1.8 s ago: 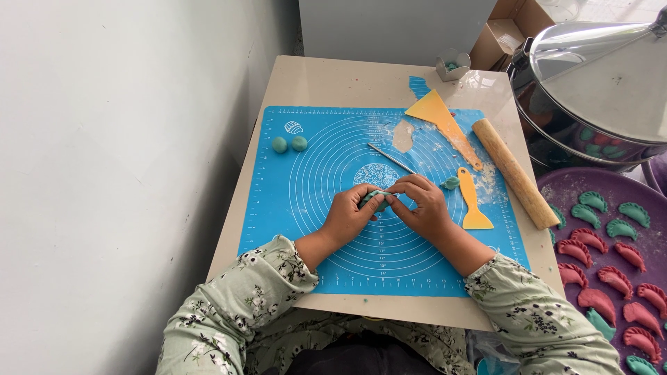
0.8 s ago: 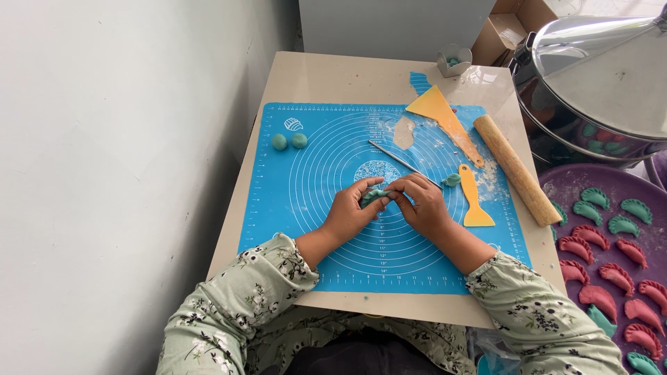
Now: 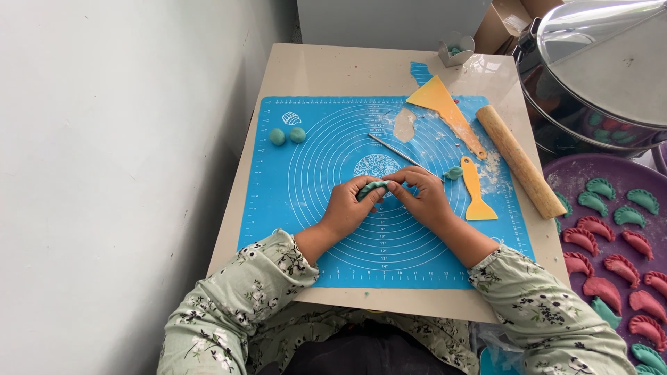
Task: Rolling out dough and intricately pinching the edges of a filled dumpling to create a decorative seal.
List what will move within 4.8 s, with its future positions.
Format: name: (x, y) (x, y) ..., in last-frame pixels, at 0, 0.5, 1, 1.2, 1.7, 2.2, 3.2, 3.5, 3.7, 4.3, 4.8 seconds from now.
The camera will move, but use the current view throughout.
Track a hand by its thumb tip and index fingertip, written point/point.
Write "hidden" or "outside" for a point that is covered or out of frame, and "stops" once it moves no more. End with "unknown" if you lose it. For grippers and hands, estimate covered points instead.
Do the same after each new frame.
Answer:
green dumpling: (372, 189) (375, 191) (374, 190) (375, 191) (373, 188) (374, 190) (374, 189) (373, 186) (374, 187) (373, 186) (368, 176)
left hand: (383, 189)/(386, 184) (385, 193)/(386, 186) (386, 191)/(385, 189) (387, 193)/(386, 189) (383, 188)/(385, 183) (384, 191)/(386, 186) (384, 191)/(384, 181) (381, 189)/(382, 178) (382, 190)/(382, 178) (383, 194)/(383, 174) (374, 184)/(348, 146)
right hand: (389, 181)/(383, 178) (390, 181)/(386, 181) (393, 179)/(388, 180) (393, 180)/(390, 177) (392, 178)/(388, 178) (392, 178)/(390, 177) (393, 177)/(389, 183) (392, 177)/(387, 173) (394, 178)/(393, 175) (393, 177)/(388, 179) (410, 165)/(408, 163)

